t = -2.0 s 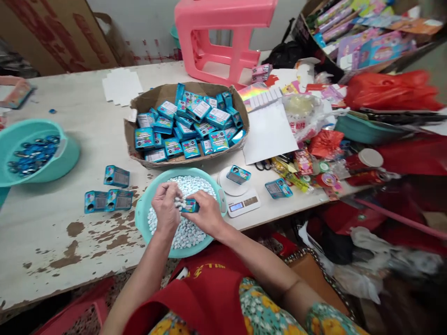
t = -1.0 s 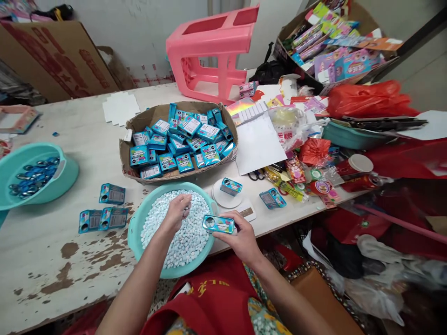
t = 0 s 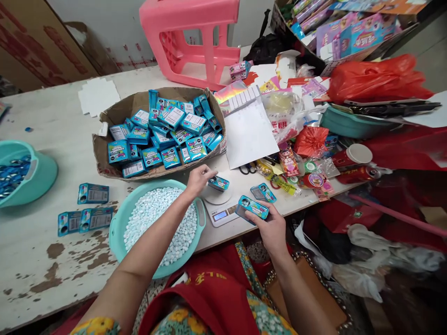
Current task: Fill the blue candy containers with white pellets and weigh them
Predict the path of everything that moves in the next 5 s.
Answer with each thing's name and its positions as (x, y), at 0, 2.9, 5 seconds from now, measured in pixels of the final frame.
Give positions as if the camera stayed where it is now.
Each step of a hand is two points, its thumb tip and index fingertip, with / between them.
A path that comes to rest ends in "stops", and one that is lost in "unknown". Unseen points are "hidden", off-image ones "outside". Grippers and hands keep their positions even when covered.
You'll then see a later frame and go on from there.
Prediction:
blue candy container: (219, 183) (71, 251) (71, 251)
blue candy container: (252, 209) (218, 193) (218, 193)
left hand: (217, 171)/(210, 177) (121, 309)/(129, 309) outside/(160, 321)
right hand: (248, 212)/(255, 203) (184, 278)/(186, 273) (197, 324)/(194, 315)

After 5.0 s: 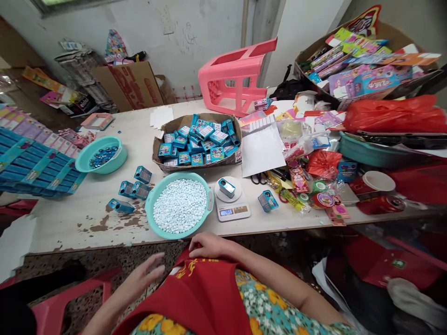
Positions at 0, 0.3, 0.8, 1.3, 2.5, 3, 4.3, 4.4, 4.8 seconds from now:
blue candy container: (227, 188) (227, 188) (226, 187) (190, 190) (228, 181) stops
blue candy container: hidden hidden hidden hidden (209, 146) (218, 146) (212, 185) (199, 186) (174, 195)
left hand: (163, 259)/(166, 251) (183, 211)/(183, 204) (184, 183)/(183, 188) (161, 164)/(164, 172) (188, 158)/(189, 156) (217, 146)/(212, 144) (179, 185)/(179, 189) unknown
right hand: (190, 257)/(189, 254) (210, 225)/(210, 224) (217, 187)/(226, 181) (178, 188)/(183, 180) (219, 175)/(225, 172) (244, 181)/(248, 178) (211, 183)/(217, 179) (197, 187)/(204, 182) (173, 200)/(174, 192)

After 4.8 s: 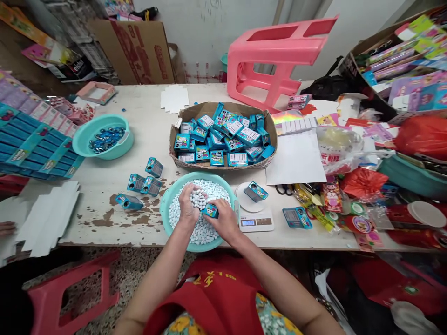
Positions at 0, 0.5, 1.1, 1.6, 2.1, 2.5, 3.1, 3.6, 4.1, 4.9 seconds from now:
blue candy container: (211, 211) (211, 205) (213, 204) (213, 201) (220, 202) (225, 200) (210, 208) (210, 206) (209, 203) (226, 215)
left hand: (194, 185)/(195, 190) (196, 182)/(196, 185) (199, 180)/(198, 184) (201, 179)/(200, 184) (201, 190)/(200, 191) (213, 198)/(211, 196) (196, 186)/(195, 189) (194, 179)/(195, 182) (195, 179)/(194, 185) (208, 192)/(206, 193)
right hand: (206, 214)/(207, 204) (206, 212)/(207, 200) (208, 209)/(209, 198) (208, 208)/(209, 196) (218, 208)/(222, 196) (221, 205)/(226, 194) (207, 211)/(207, 200) (206, 208)/(207, 198) (205, 206)/(207, 195) (224, 223)/(229, 208)

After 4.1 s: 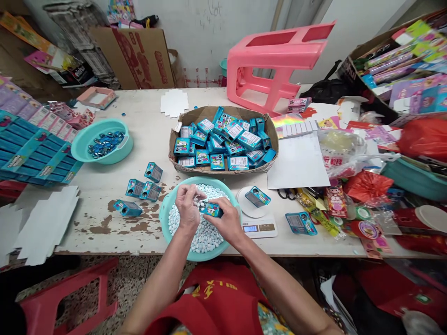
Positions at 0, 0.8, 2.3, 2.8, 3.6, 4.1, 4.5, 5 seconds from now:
blue candy container: (258, 196) (258, 196) (252, 185) (98, 188) (118, 191) stops
blue candy container: (210, 208) (225, 222) (288, 227) (261, 200) (261, 199) (261, 199) (262, 199) (235, 204)
left hand: (195, 184)/(194, 190) (209, 197)/(207, 198) (254, 188)/(251, 180) (109, 184)/(99, 187) (218, 206)/(217, 201) (208, 205)/(207, 204) (211, 208)/(210, 204) (200, 186)/(215, 187)
right hand: (206, 212)/(208, 200) (226, 230)/(231, 214) (287, 226)/(293, 219) (259, 200)/(265, 195) (281, 224)/(282, 222) (280, 220)/(279, 216) (261, 204)/(269, 197) (235, 210)/(236, 198)

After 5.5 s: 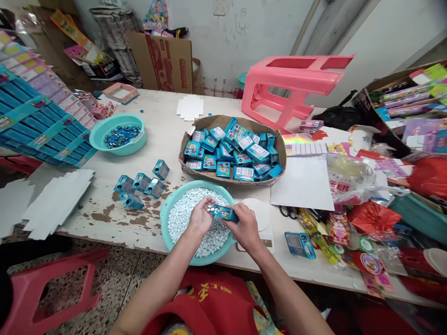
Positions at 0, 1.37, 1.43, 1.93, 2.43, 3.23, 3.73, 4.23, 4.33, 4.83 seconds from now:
blue candy container: (223, 213) (259, 210) stops
blue candy container: hidden hidden (264, 175) (269, 212) (225, 215) (216, 215) (219, 214) (221, 215) (222, 214) (236, 213)
right hand: (223, 218)/(224, 207) (303, 219)/(314, 208) (290, 213)/(309, 197) (271, 211)/(273, 205) (221, 220)/(225, 209) (214, 219)/(213, 209) (214, 219)/(215, 208) (217, 218)/(217, 207) (219, 219)/(220, 207) (230, 216)/(235, 206)

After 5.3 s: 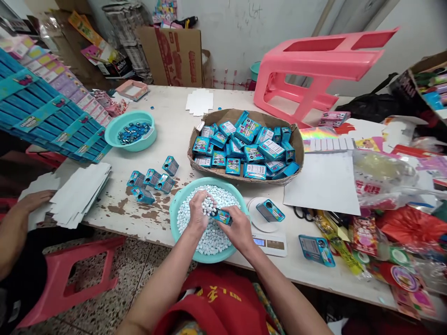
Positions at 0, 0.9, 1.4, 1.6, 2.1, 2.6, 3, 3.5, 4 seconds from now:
blue candy container: (221, 216) (225, 216) (225, 216) (221, 212) (218, 210) (227, 221) (266, 246) (287, 258) (298, 259)
left hand: (207, 192)/(207, 199) (210, 186)/(211, 194) (209, 185)/(212, 194) (208, 183)/(211, 195) (202, 181)/(205, 192) (199, 188)/(197, 192) (204, 197)/(203, 200) (215, 203)/(214, 201) (220, 205)/(220, 202)
right hand: (221, 221)/(221, 211) (221, 219)/(222, 209) (220, 218)/(222, 208) (217, 217)/(220, 206) (214, 215)/(216, 205) (223, 229)/(227, 217) (262, 251)/(267, 240) (283, 260)/(287, 248) (294, 262)/(297, 250)

